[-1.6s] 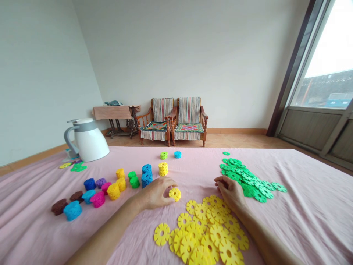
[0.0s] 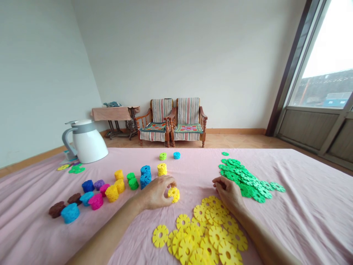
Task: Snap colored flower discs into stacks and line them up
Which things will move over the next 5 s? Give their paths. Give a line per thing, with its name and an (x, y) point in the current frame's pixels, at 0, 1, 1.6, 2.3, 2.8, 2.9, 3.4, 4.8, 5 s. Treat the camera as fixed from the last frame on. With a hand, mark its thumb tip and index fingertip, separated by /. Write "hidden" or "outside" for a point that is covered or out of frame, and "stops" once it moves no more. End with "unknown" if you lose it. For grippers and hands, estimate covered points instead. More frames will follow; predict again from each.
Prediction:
yellow flower disc: (200, 212) (200, 213) (180, 197) (174, 195) (174, 195) (174, 195) hidden hidden hidden
yellow flower disc: (198, 258) (198, 258) (198, 258) (198, 258) (184, 220) (182, 215) (173, 192) (174, 194) hidden
yellow flower disc: (186, 247) (186, 247) (186, 247) (186, 247) (186, 247) (186, 247) (186, 247) (192, 243) (180, 202)
left hand: (170, 198)/(176, 190) (201, 224)/(202, 212) (184, 201)/(192, 197) outside/(202, 251) (203, 261)/(214, 239) (203, 256)/(213, 230) (176, 199)/(175, 188) (189, 261)/(195, 232) (179, 213)/(180, 199)

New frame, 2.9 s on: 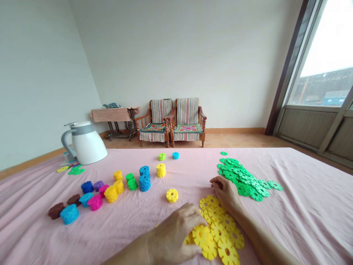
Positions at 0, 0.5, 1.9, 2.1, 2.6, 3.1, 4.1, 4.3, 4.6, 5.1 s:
yellow flower disc: (180, 214) (172, 192) (172, 194) hidden hidden hidden hidden hidden hidden hidden
yellow flower disc: (184, 246) (184, 246) (190, 241) (177, 201) (172, 193) (172, 193) hidden hidden hidden hidden
yellow flower disc: hidden hidden hidden (182, 238) (182, 238) (182, 238) (172, 191) stops
left hand: (200, 254)/(210, 229) (174, 199)/(173, 188) (186, 260)/(192, 231) (177, 213)/(178, 199) (173, 199)/(171, 191) (180, 248)/(180, 226) (171, 196)/(176, 185) (171, 197)/(176, 186) (171, 197)/(176, 187) (169, 196)/(171, 191)

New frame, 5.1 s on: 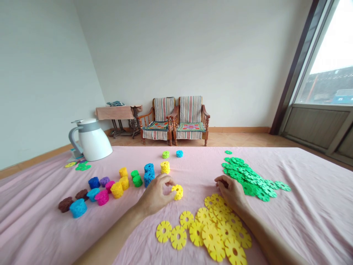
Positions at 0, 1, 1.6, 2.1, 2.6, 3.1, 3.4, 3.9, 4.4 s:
yellow flower disc: (164, 231) (163, 231) (164, 231) (176, 189) (177, 189) (177, 189) (177, 189) (177, 189) hidden
yellow flower disc: (187, 219) (187, 219) (187, 219) (187, 219) (187, 219) (187, 219) (188, 220) (187, 218) (176, 189)
left hand: (174, 193)/(176, 188) (159, 244)/(166, 228) (154, 240)/(164, 230) (176, 193)/(179, 186) (175, 195)/(180, 187) (183, 230)/(186, 220) (189, 232)/(188, 219) (186, 227)/(186, 214) (174, 193)/(177, 186)

